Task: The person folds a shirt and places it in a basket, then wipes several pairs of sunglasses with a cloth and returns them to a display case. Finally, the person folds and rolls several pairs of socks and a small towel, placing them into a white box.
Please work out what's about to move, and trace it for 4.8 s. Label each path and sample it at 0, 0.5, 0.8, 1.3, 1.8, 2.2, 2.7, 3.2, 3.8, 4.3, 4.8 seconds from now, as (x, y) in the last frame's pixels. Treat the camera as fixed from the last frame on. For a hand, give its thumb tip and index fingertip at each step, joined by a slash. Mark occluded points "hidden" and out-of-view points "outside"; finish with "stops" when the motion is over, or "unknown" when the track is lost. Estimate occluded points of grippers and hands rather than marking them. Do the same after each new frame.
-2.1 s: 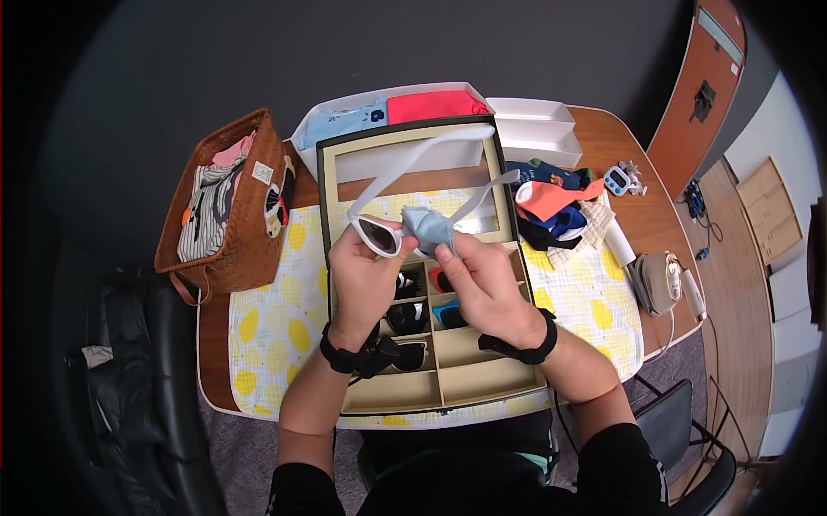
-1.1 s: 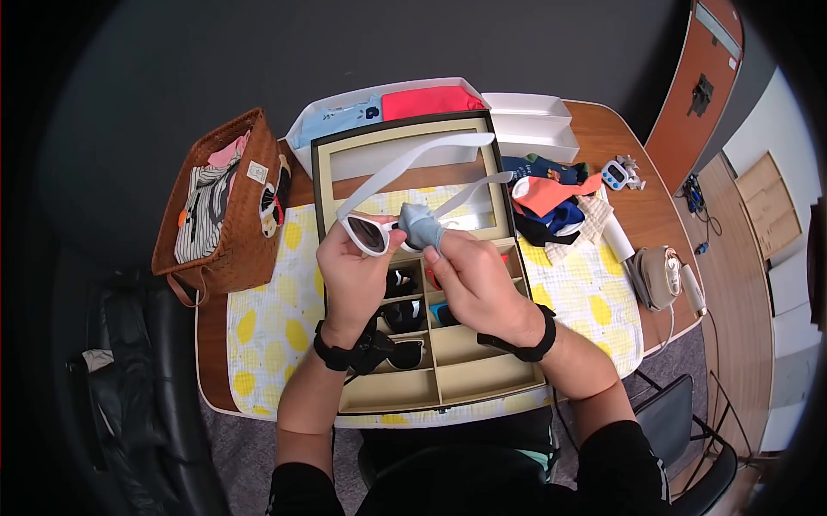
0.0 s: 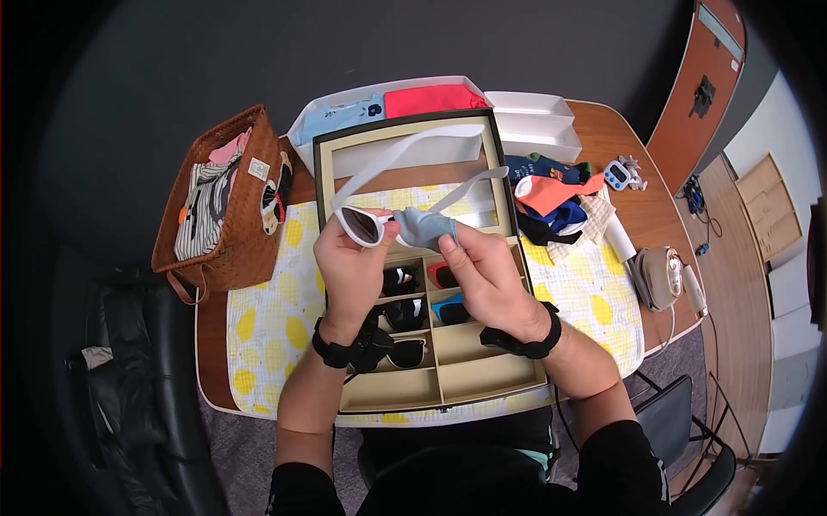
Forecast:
white-framed sunglasses: (385, 223) (389, 226) (373, 217) (400, 231) (400, 230) (412, 239) (417, 241) (386, 224) (398, 227) (405, 225) (378, 210)
light blue cleaning cloth: (425, 228) (422, 225) (488, 204) (468, 222) (443, 214) (447, 225) (480, 208) (548, 181) (515, 202) (479, 224) (521, 187)
left hand: (397, 225)/(381, 212) (404, 228)/(392, 220) (377, 211)/(371, 208) (408, 230)/(394, 225) (409, 229)/(394, 224) (425, 243)/(408, 234) (426, 244)/(399, 243) (394, 222)/(384, 218) (406, 227)/(394, 221) (414, 230)/(400, 224) (397, 225)/(380, 220)
right hand: (441, 239)/(426, 239) (433, 251)/(440, 262) (510, 183)/(496, 191) (477, 194)/(467, 208) (451, 228)/(438, 209) (441, 224)/(437, 219) (472, 200)/(473, 207) (544, 170)/(544, 168) (473, 253)/(435, 195) (503, 235)/(469, 167) (533, 184)/(530, 154)

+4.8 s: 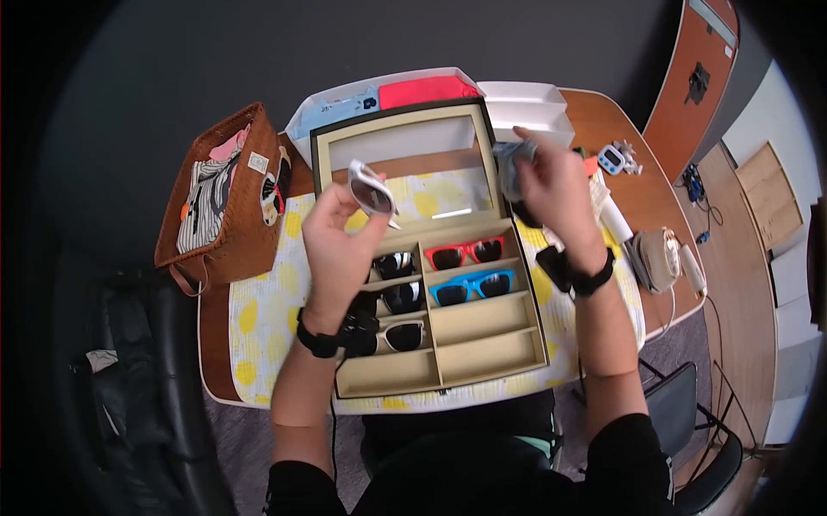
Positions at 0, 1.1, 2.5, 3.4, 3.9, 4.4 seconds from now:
white-framed sunglasses: (371, 191) (501, 353) (491, 357) stops
light blue cleaning cloth: (510, 166) (555, 221) (554, 211) (439, 206) (528, 155) (537, 154)
left hand: (390, 205)/(373, 200) (490, 367)/(489, 361) (484, 318)/(485, 297) (417, 210)/(430, 191) (479, 273)/(477, 266) (473, 288)/(466, 278)
right hand: (522, 163)/(518, 135) (571, 200)/(561, 197) (557, 192)/(545, 194) (448, 199)/(433, 192) (534, 139)/(526, 140) (544, 138)/(536, 137)

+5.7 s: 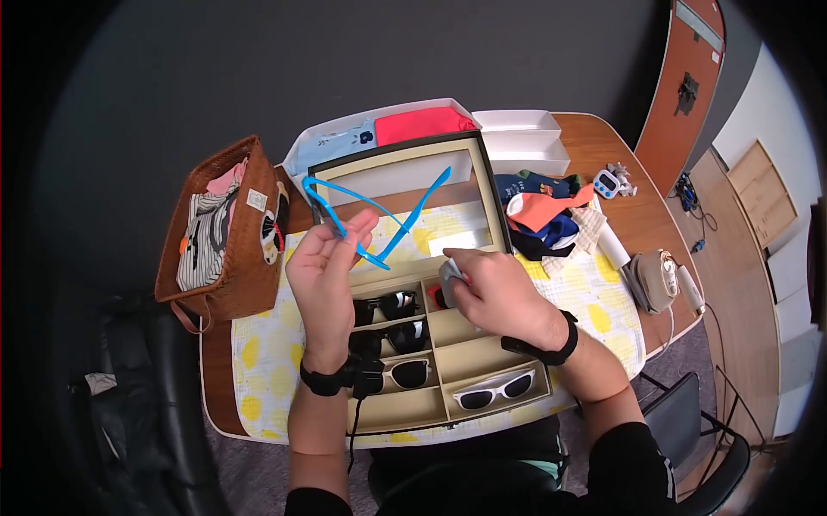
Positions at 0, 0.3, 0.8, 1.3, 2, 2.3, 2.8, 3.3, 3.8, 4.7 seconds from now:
light blue cleaning cloth: (450, 281) (439, 307) (467, 271) (471, 251) (473, 228) (444, 235) (446, 232) (444, 235) (441, 242) (453, 231)
blue-framed sunglasses: (350, 236) (403, 254) (395, 255) (359, 226) (414, 255) (422, 263) (428, 245) (434, 253) (432, 241) (438, 245)
left hand: (347, 231)/(357, 221) (395, 255)/(402, 249) (396, 259)/(406, 259) (330, 221)/(370, 222) (394, 242)/(424, 263) (413, 250)/(438, 277) (421, 282)/(446, 251) (449, 319)/(450, 253) (448, 311)/(446, 246) (449, 315)/(446, 244)
right hand: (463, 287)/(450, 262) (456, 312)/(461, 305) (471, 268)/(469, 258) (472, 226)/(464, 240) (486, 214)/(466, 218) (465, 265)/(449, 236) (465, 265)/(447, 223) (465, 277)/(447, 238) (461, 281)/(444, 242) (476, 262)/(458, 223)

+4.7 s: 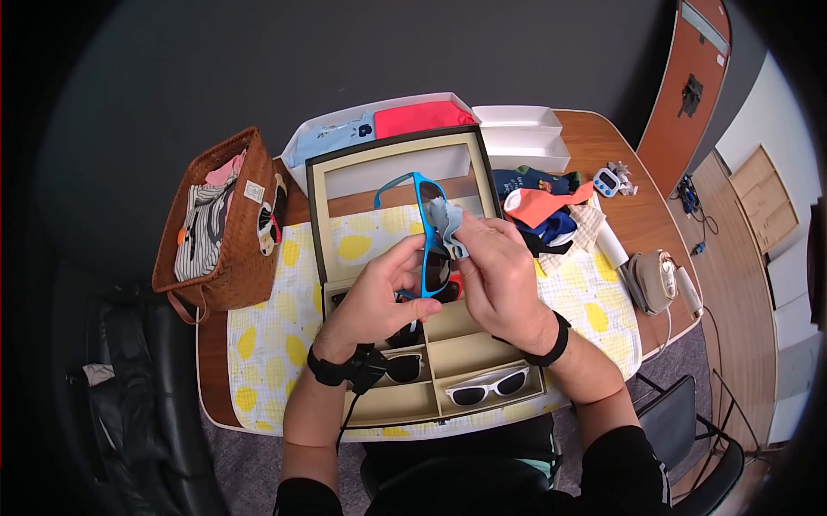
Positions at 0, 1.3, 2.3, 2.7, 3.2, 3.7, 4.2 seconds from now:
light blue cleaning cloth: (446, 224) (454, 221) (438, 242) (441, 246) (456, 227) (448, 241) (455, 226)
blue-framed sunglasses: (432, 239) (446, 254) (432, 238) (433, 237) (448, 254) (440, 241) (446, 254)
left hand: (441, 309)/(440, 238) (444, 326)/(449, 259) (441, 315)/(444, 248) (442, 313)/(442, 241) (446, 329)/(453, 262) (444, 317)/(447, 248) (446, 329)/(454, 264)
right hand: (469, 257)/(451, 217) (469, 258)/(456, 214) (458, 279)/(443, 244) (455, 283)/(443, 240) (468, 264)/(459, 223) (465, 277)/(459, 237) (471, 263)/(463, 222)

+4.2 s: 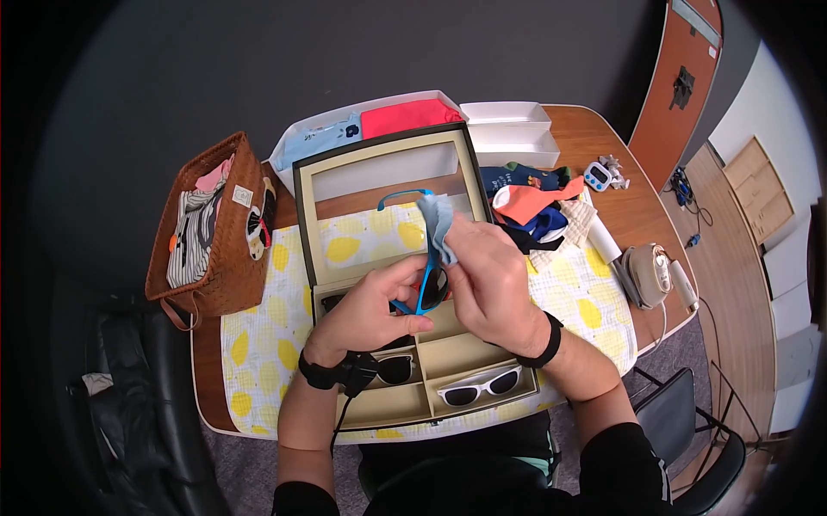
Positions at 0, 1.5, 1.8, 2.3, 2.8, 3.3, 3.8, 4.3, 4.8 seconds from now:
light blue cleaning cloth: (438, 226) (422, 237) (414, 254) (438, 225) (409, 249) (444, 213) (431, 225) (401, 258) (401, 272)
blue-framed sunglasses: (432, 254) (419, 242) (415, 236) (435, 259) (405, 230) (437, 255) (416, 230) (393, 218) (381, 210)
left hand: (433, 330)/(440, 264) (425, 322)/(427, 253) (423, 318)/(422, 247) (430, 331)/(439, 272) (426, 304)/(420, 240) (438, 331)/(443, 261) (430, 313)/(426, 245) (421, 292)/(404, 222) (414, 282)/(389, 203)
right hand: (456, 263)/(445, 222) (440, 280)/(426, 238) (438, 295)/(421, 253) (453, 264)/(440, 215) (429, 301)/(418, 256) (460, 248)/(448, 202) (452, 268)/(437, 225) (424, 298)/(408, 271) (429, 315)/(411, 285)

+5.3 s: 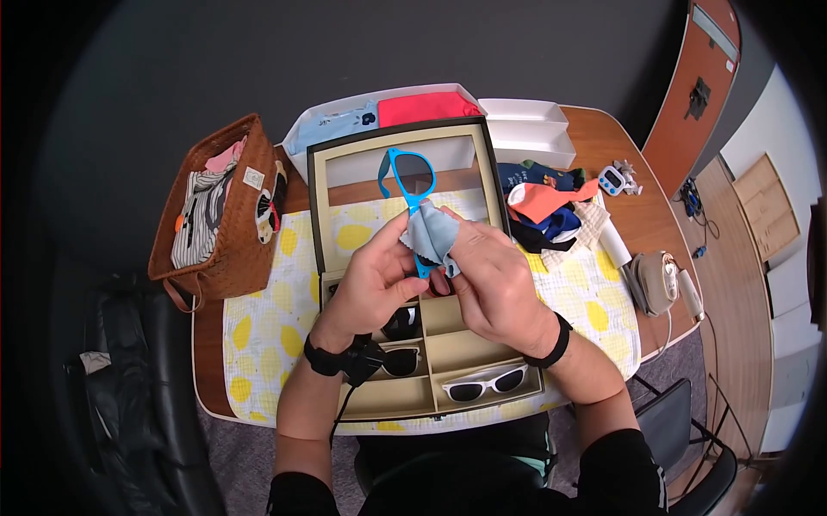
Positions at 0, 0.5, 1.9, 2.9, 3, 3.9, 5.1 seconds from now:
light blue cleaning cloth: (432, 235) (425, 245) (435, 240) (433, 245) (437, 238) (425, 251) (421, 268)
blue-framed sunglasses: (415, 204) (379, 190) (420, 209) (408, 204) (410, 205) (390, 197) (396, 199)
left hand: (425, 283)/(420, 209) (415, 259)/(390, 181) (431, 287)/(422, 212) (431, 279)/(420, 200) (432, 284)/(421, 204) (424, 263)/(404, 189) (425, 268)/(412, 191)
right hand: (454, 278)/(443, 241) (455, 285)/(440, 256) (457, 278)/(448, 249) (448, 291)/(439, 261) (453, 285)/(445, 256) (446, 297)/(435, 266) (443, 308)/(430, 277)

